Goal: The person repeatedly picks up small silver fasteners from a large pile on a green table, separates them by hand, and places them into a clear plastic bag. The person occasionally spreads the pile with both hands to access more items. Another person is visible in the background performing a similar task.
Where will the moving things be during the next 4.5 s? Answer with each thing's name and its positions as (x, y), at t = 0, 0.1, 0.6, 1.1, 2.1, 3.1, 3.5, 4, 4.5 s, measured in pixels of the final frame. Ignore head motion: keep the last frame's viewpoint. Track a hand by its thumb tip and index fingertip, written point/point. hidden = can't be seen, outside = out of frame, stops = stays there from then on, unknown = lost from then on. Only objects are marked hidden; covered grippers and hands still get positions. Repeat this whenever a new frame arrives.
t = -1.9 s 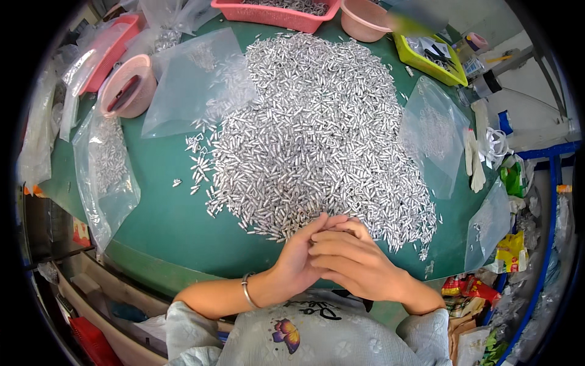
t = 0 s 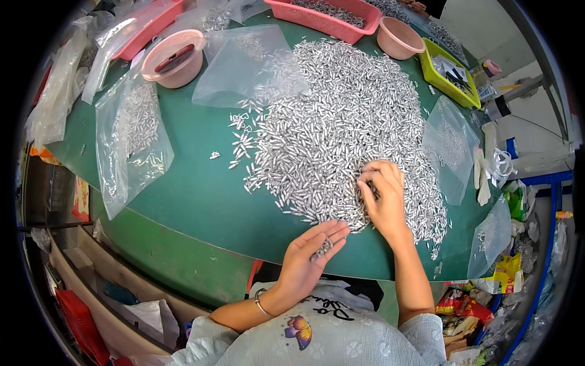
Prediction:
handful of silver fasteners: (322, 249) (322, 247) (324, 246) (312, 246) (270, 222) (265, 210) (254, 198) (253, 193) (263, 211)
left hand: (323, 234)/(336, 222) (323, 231)/(336, 219) (324, 232)/(334, 219) (315, 224)/(327, 216) (261, 205)/(270, 189) (261, 193)/(268, 182) (242, 182)/(252, 166) (240, 177)/(250, 164) (254, 194)/(262, 181)
right hand: (359, 185)/(361, 181) (346, 188)/(349, 181) (341, 177)/(347, 172) (301, 185)/(298, 157) (285, 201)/(284, 192) (279, 136)/(278, 132) (266, 171)/(264, 165) (260, 168)/(258, 161) (284, 170)/(273, 152)

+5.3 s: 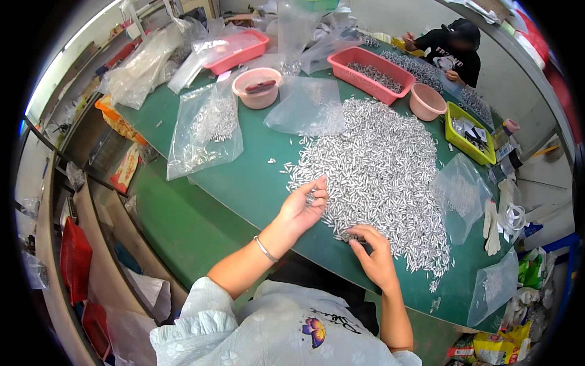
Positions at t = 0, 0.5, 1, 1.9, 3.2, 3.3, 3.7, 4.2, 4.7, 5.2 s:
handful of silver fasteners: (311, 198) (350, 203) (423, 247) (488, 289) hidden hidden hidden hidden hidden hidden
left hand: (317, 181)/(324, 175) (359, 184)/(364, 182) (420, 245)/(429, 233) (411, 246)/(420, 250) (408, 280)/(414, 277) (407, 267)/(414, 272) (402, 276)/(408, 279) (403, 275)/(410, 277) (400, 275)/(408, 276) (396, 277)/(406, 280)
right hand: (352, 242)/(351, 232) (396, 225)/(392, 209) (414, 238)/(407, 226) (508, 287)/(507, 278) (430, 263)/(433, 263) (419, 273)/(422, 270) (436, 259)/(440, 260) (429, 258)/(432, 257) (427, 267)/(431, 264) (419, 257)/(425, 251)

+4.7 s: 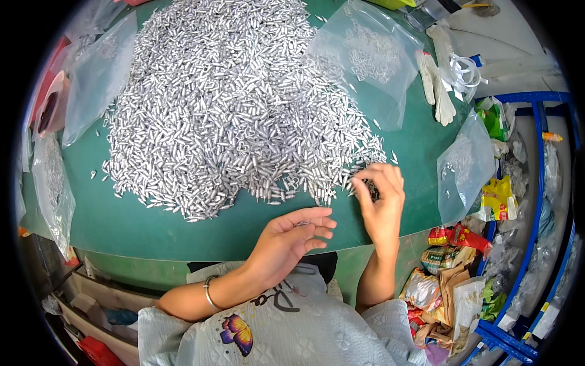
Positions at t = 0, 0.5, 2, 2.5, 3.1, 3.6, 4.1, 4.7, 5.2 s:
handful of silver fasteners: (303, 224) hidden (287, 236) (274, 239) (270, 238) stops
left hand: (312, 221)/(329, 212) (308, 224)/(327, 217) (296, 214)/(318, 209) (286, 229)/(306, 214) (281, 227)/(303, 217) (278, 224)/(299, 213) stops
right hand: (354, 182)/(359, 176) (334, 177)/(340, 165) (297, 142)/(304, 142) (299, 161)/(303, 149) (278, 152)/(273, 144) (277, 151)/(281, 145) (276, 150)/(280, 139) (304, 126)/(292, 135) (283, 151)/(285, 132)

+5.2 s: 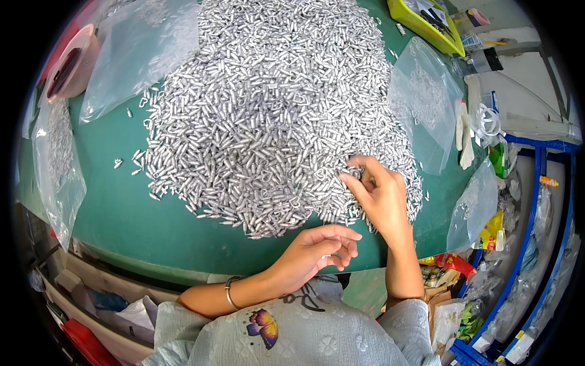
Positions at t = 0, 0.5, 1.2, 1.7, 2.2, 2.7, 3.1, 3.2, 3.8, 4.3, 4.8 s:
handful of silver fasteners: (326, 256) (327, 255) (326, 253) (330, 254) (336, 250) (326, 248) (319, 263) (319, 264) (318, 264) (315, 257) (314, 257)
left hand: (339, 245)/(358, 239) (341, 242)/(359, 237) (337, 239)/(355, 235) (339, 244)/(357, 234) (342, 248)/(359, 237) (336, 225)/(354, 229) (336, 250)/(351, 239) (334, 253)/(350, 240) (333, 248)/(349, 243) (327, 240)/(344, 232) (322, 236)/(342, 240)
right hand: (347, 178)/(352, 161) (360, 153)/(364, 145) (379, 176)/(381, 174) (388, 173)/(391, 171) (359, 181)/(363, 175) (361, 222)/(357, 210) (340, 207)/(344, 197) (349, 204)/(352, 197) (353, 198)/(355, 187) (345, 224)/(348, 217) (350, 215)/(356, 208)

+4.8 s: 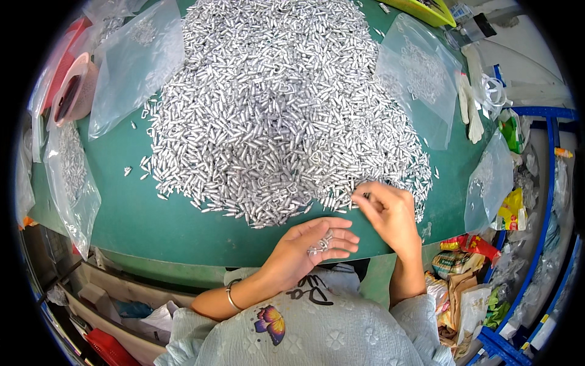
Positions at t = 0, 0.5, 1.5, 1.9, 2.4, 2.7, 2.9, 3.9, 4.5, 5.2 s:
handful of silver fasteners: (320, 244) (319, 245) (297, 261) (292, 260) hidden hidden hidden hidden hidden hidden
small bunch of silver fasteners: hidden hidden hidden hidden hidden (354, 193) (343, 199) hidden (324, 190) hidden
left hand: (326, 222)/(349, 226) (312, 213)/(343, 219) (303, 240)/(322, 243) (300, 238)/(322, 242) (310, 242)/(328, 229) (301, 235)/(318, 220) (300, 240)/(319, 227) (286, 240)/(306, 230) (290, 239)/(308, 226) (280, 235)/(301, 222)
right hand: (355, 200)/(360, 192) (337, 229)/(332, 223) (290, 204)/(292, 198) (310, 198)/(309, 187) (310, 191)/(308, 176) (348, 194)/(335, 181) (337, 199)/(324, 190) (286, 208)/(291, 198) (297, 182)/(294, 174) (299, 175)/(301, 165)

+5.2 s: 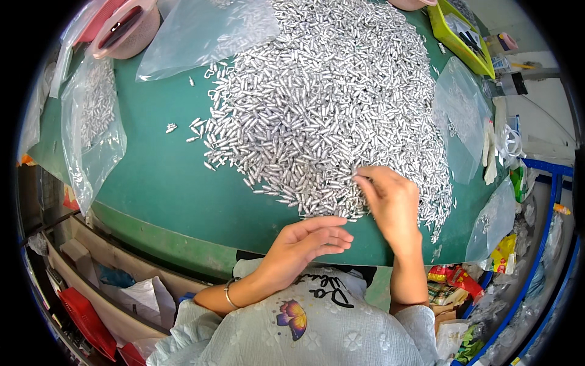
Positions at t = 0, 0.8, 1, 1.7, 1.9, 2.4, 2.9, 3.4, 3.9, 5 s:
handful of silver fasteners: hidden hidden hidden (312, 225) (308, 226) (311, 223) (309, 224) (308, 231) (309, 227) (333, 227)
small bunch of silver fasteners: hidden hidden (381, 189) (386, 203) (387, 207) (391, 218) (381, 230) (380, 242) (374, 235) (438, 235)
small silver fastener: hidden hidden (353, 173) (344, 217) (344, 218) (343, 216) (346, 218) (347, 226) (347, 217) hidden
right hand: (356, 178)/(360, 169) (339, 177)/(339, 166) (353, 182)/(354, 173) (355, 224)/(357, 214) (353, 222)/(358, 216) (364, 205)/(369, 193) (349, 222)/(350, 209) (348, 229)/(352, 220) (346, 221)/(352, 213) (430, 216)/(428, 212)

